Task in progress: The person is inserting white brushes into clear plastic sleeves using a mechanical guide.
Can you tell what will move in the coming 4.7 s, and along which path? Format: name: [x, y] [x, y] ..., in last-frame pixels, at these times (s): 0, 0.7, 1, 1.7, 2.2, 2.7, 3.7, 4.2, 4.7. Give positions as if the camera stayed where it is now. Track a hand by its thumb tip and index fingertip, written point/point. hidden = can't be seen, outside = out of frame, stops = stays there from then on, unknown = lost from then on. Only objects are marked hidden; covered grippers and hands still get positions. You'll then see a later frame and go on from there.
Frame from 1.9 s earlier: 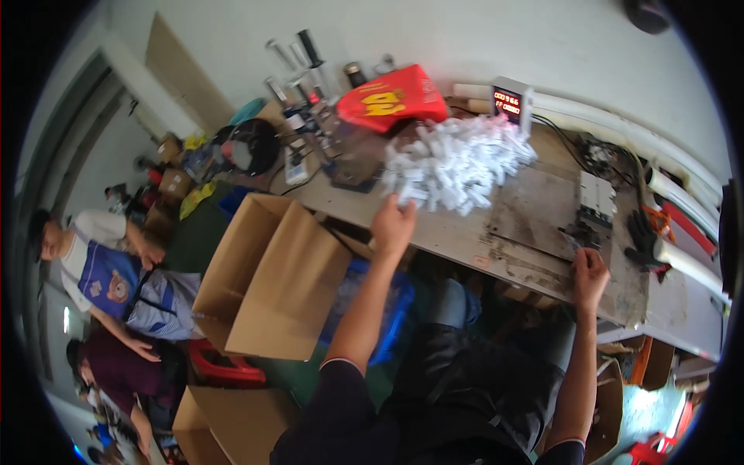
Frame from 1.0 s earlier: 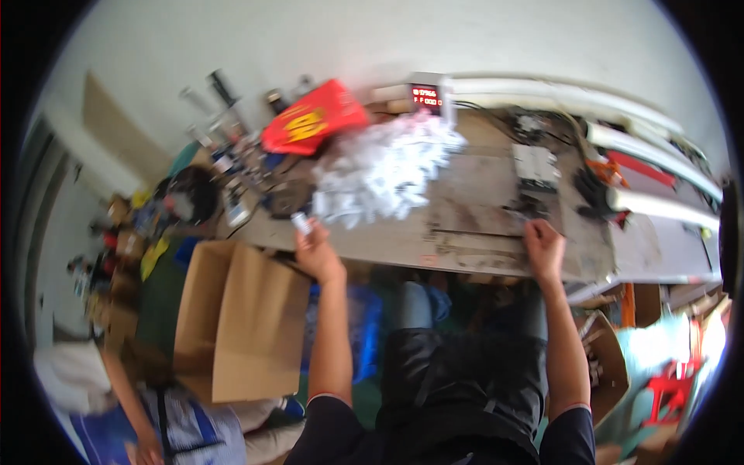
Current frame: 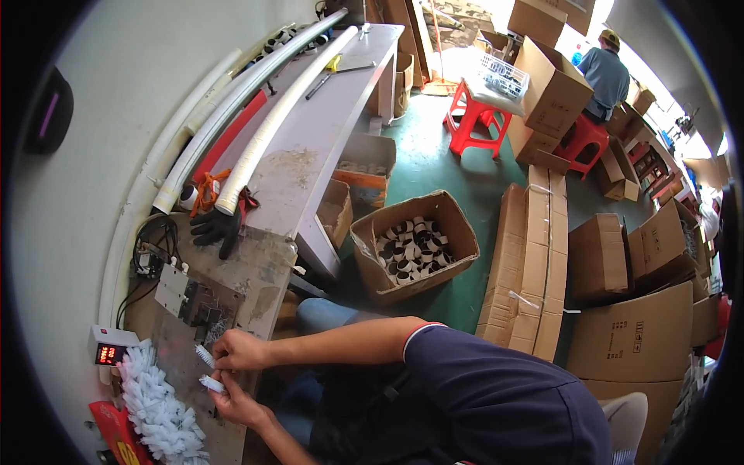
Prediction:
small white brush: [203, 355] [219, 324] [217, 318] [216, 316] [215, 317] [220, 313] [212, 322] stops
small white brush: [212, 384] [184, 381] [193, 369] [194, 368] [193, 373] [206, 349] [217, 353] [220, 354] [215, 360]
left hand: [220, 372]/[217, 369] [182, 372]/[184, 368] [193, 365]/[190, 362] [196, 367]/[189, 363] [189, 371]/[186, 366] [206, 356]/[196, 348] [215, 365]/[205, 356] [220, 361]/[215, 355] [222, 361]/[219, 361]
right hand: [218, 367]/[221, 364] [234, 330]/[238, 326] [231, 323]/[236, 320] [229, 323]/[234, 319] [226, 322]/[232, 318] [220, 320]/[228, 317] [217, 311]/[225, 310] [214, 323]/[219, 319] [210, 328]/[220, 323]

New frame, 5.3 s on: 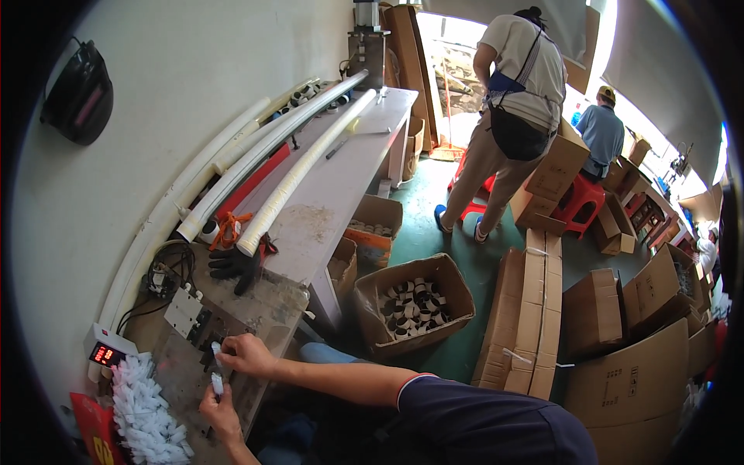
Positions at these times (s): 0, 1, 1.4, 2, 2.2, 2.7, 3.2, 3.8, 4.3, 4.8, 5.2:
small white brush: [217, 384] [239, 379] [238, 382] [224, 368] [224, 366] [226, 367] [224, 366] [223, 360] [220, 358] [213, 363] [211, 360]
left hand: [225, 384]/[224, 385] [233, 393]/[228, 381] [231, 396]/[222, 382] [220, 381]/[217, 371] [221, 379]/[216, 372] [222, 380]/[216, 371] [221, 381]/[214, 372] [220, 374]/[215, 369] [218, 372]/[214, 368] [215, 377]/[213, 375] [216, 372]/[217, 377]

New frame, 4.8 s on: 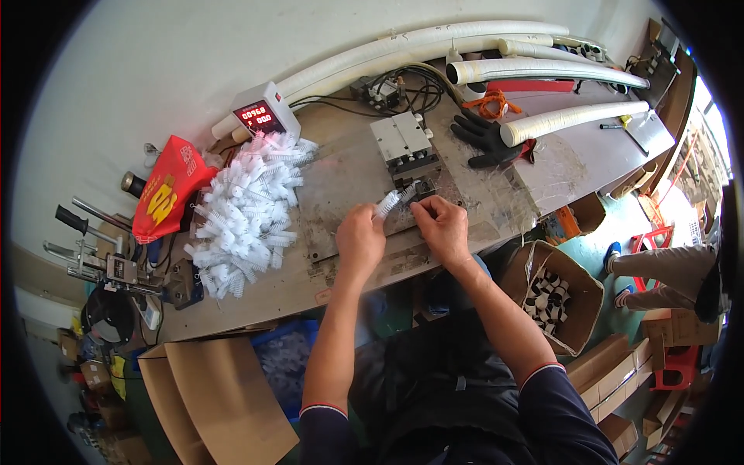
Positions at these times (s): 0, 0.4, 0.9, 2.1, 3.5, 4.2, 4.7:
small white brush: [408, 192] [408, 192] hidden [410, 205] [407, 215] [400, 215] [400, 213]
small white brush: [388, 202] [389, 198] [391, 191] [387, 228] [383, 236] stops
left hand: [378, 216]/[376, 213] [384, 214]/[378, 217] [387, 208]/[378, 209] [367, 229]/[374, 216] [363, 232]/[374, 219] [357, 231]/[366, 220] [362, 228]/[368, 220]

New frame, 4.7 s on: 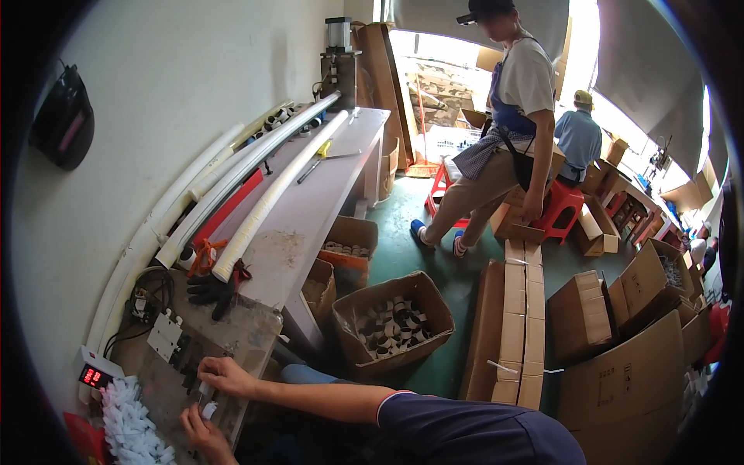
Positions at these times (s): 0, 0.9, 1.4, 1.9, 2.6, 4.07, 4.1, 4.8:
small white brush: [206, 387] [205, 393] [204, 391] [205, 396] outside hidden hidden hidden
small white brush: [209, 409] [205, 413] [205, 411] [216, 414] outside hidden hidden hidden
left hand: [197, 414]/[195, 406] [196, 417]/[193, 406] [195, 412]/[192, 405] [205, 406]/[201, 402] outside outside outside/[174, 464] outside

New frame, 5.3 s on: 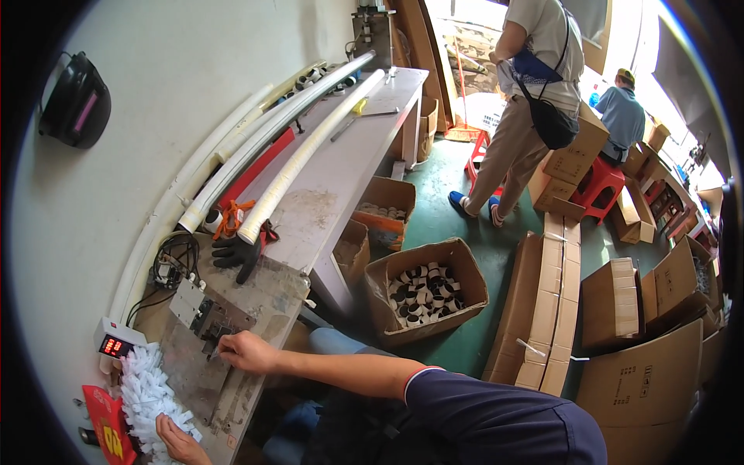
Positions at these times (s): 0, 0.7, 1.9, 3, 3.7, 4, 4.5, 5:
small white brush: hidden [190, 402] [229, 341] [225, 330] [229, 334] [222, 337] [211, 341] [225, 346]
left hand: [167, 423]/[161, 417] [173, 404]/[165, 395] [201, 384]/[197, 378] [203, 378]/[197, 374] [206, 380]/[199, 377] [210, 367]/[202, 369] [214, 364]/[208, 360] [227, 372]/[232, 367]
right hand: [224, 356]/[222, 350] [222, 356]/[222, 350] [242, 350]/[247, 345] [235, 337]/[242, 335] [228, 340]/[238, 339] [230, 342]/[238, 341] [228, 341]/[236, 341] [229, 345]/[227, 339]

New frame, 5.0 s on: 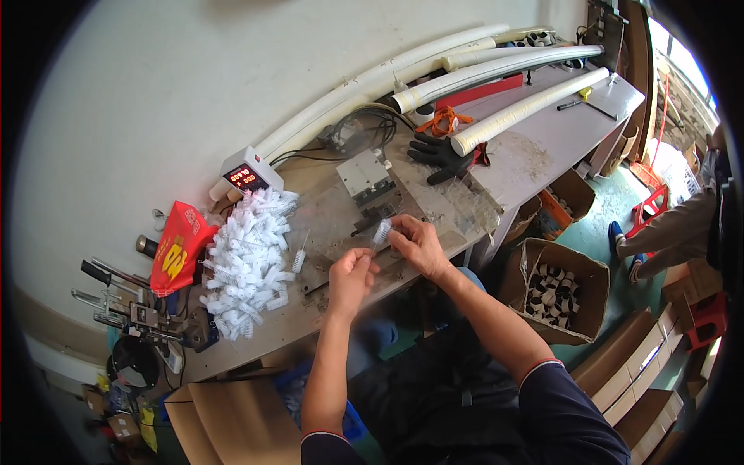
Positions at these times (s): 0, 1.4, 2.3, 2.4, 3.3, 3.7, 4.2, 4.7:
small white brush: [382, 231] [383, 258] [333, 236] [333, 235] [338, 238] [353, 235] [360, 248] [361, 260]
small white brush: [299, 260] [373, 237] [385, 220] [384, 219] [390, 223] [381, 225] [370, 227] [378, 236]
left hand: [366, 256]/[374, 254] [366, 263]/[373, 252] [331, 241]/[326, 232] [331, 240]/[327, 232] [332, 244]/[328, 235] [354, 241]/[348, 227] [352, 250]/[354, 241] [353, 254]/[355, 246]
right hand: [389, 233]/[387, 226] [387, 248]/[390, 252] [396, 230]/[402, 234] [396, 230]/[402, 232] [390, 226]/[401, 233] [387, 232]/[398, 236] [390, 229]/[397, 232] [389, 237]/[386, 226]

